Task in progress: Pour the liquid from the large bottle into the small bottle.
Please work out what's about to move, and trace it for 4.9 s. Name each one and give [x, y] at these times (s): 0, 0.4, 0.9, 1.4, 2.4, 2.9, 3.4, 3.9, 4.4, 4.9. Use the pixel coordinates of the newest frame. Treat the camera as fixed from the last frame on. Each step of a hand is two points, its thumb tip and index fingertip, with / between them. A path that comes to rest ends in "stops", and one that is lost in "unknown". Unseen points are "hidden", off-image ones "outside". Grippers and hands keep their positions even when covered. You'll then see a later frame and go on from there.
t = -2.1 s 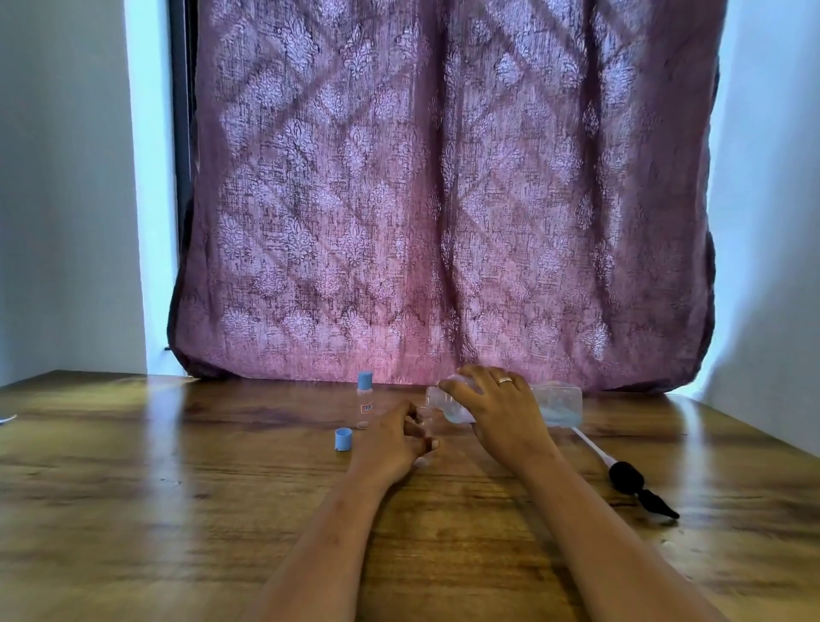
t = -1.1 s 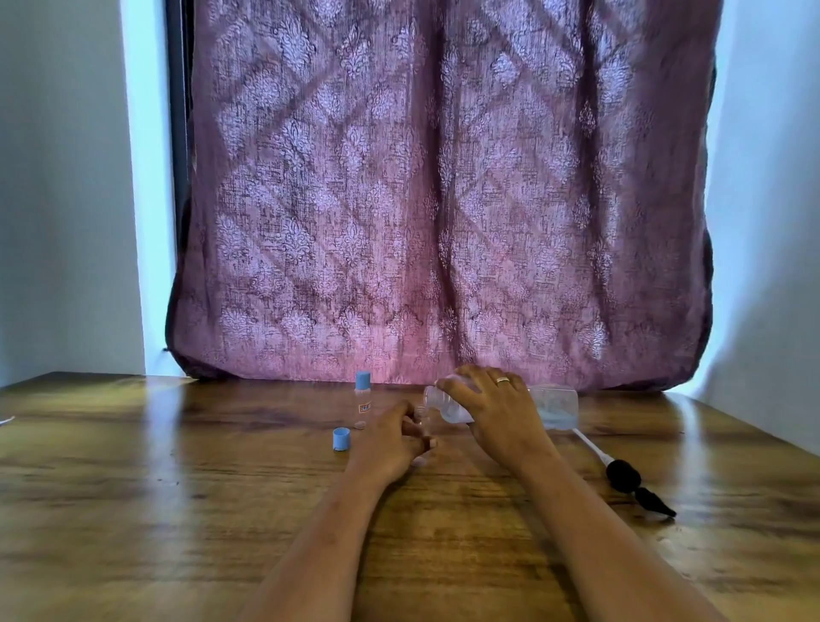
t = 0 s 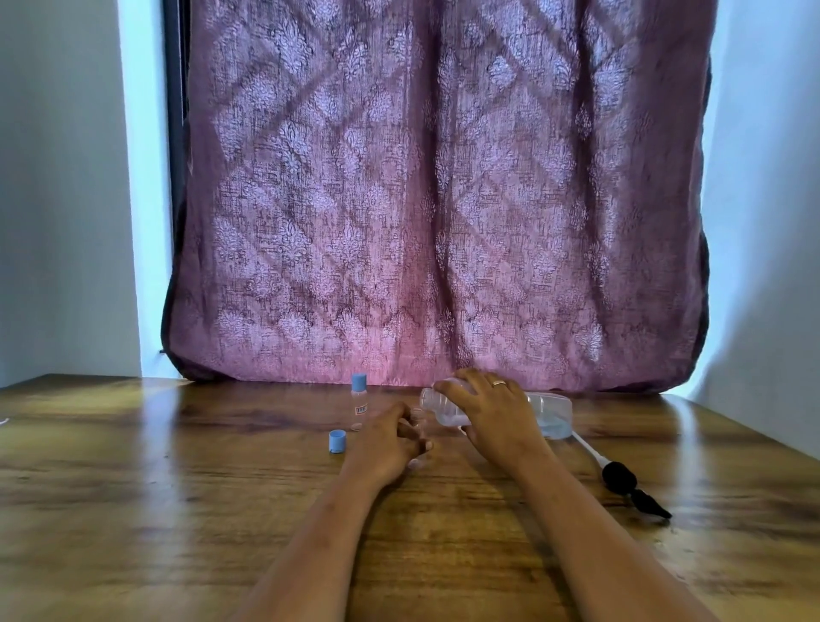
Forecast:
large clear plastic bottle with white label: [502, 410] [503, 409] [503, 408] [503, 405] [504, 402] [504, 401] [502, 402] [512, 397] [507, 401] [504, 404]
small clear uncapped bottle: [416, 439] [417, 439] [417, 439] [417, 438] [417, 438] [417, 438] [419, 438] [410, 413] [420, 435] [420, 437]
left hand: [430, 441]/[418, 423] [428, 442]/[418, 424] [428, 443]/[418, 425] [423, 441]/[416, 427] [421, 441]/[415, 426] [423, 441]/[416, 427] [429, 443]/[420, 420] [411, 426]/[404, 398] [417, 450]/[422, 420] [419, 450]/[425, 420]
right hand: [475, 431]/[441, 390] [474, 429]/[440, 389] [479, 431]/[442, 392] [481, 424]/[441, 390] [485, 425]/[440, 389] [486, 427]/[441, 390] [466, 419]/[443, 373] [466, 406]/[461, 355] [469, 411]/[445, 367] [476, 422]/[441, 381]

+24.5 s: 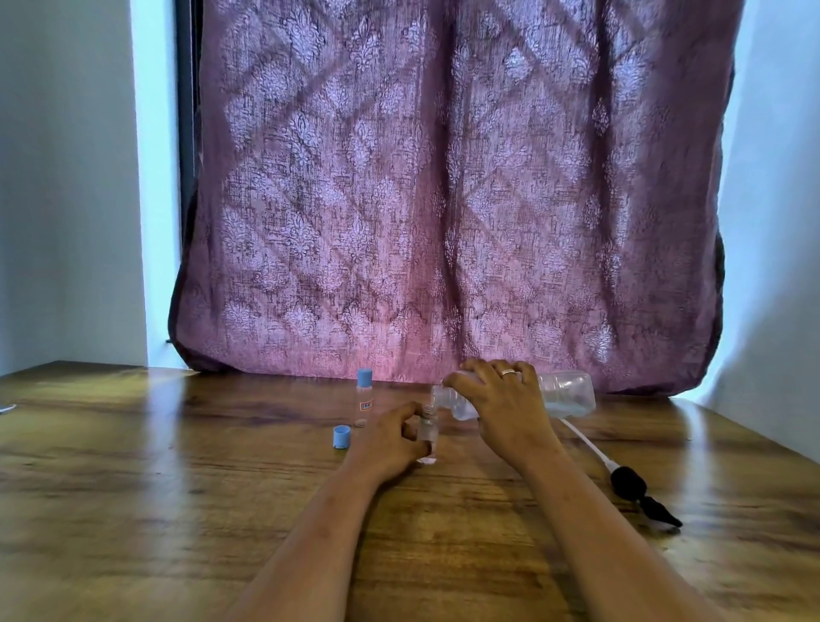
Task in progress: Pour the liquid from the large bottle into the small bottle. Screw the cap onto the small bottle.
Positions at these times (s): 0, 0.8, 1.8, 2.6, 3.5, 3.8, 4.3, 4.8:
large clear plastic bottle with white label: [519, 395] [519, 395] [517, 398] [529, 399] [548, 398] [561, 399] [570, 399] [570, 398]
left hand: [430, 442]/[426, 405] [430, 444]/[428, 408] [428, 444]/[427, 409] [434, 425]/[429, 400] [437, 421]/[435, 410] [436, 420]/[432, 407] [437, 419]/[431, 407] [402, 396]/[388, 393]
right hand: [495, 413]/[448, 379] [491, 409]/[446, 377] [487, 412]/[454, 370] [495, 371]/[530, 326] [523, 389]/[581, 330] [534, 383]/[588, 333] [543, 382]/[600, 334] [513, 360]/[538, 311]

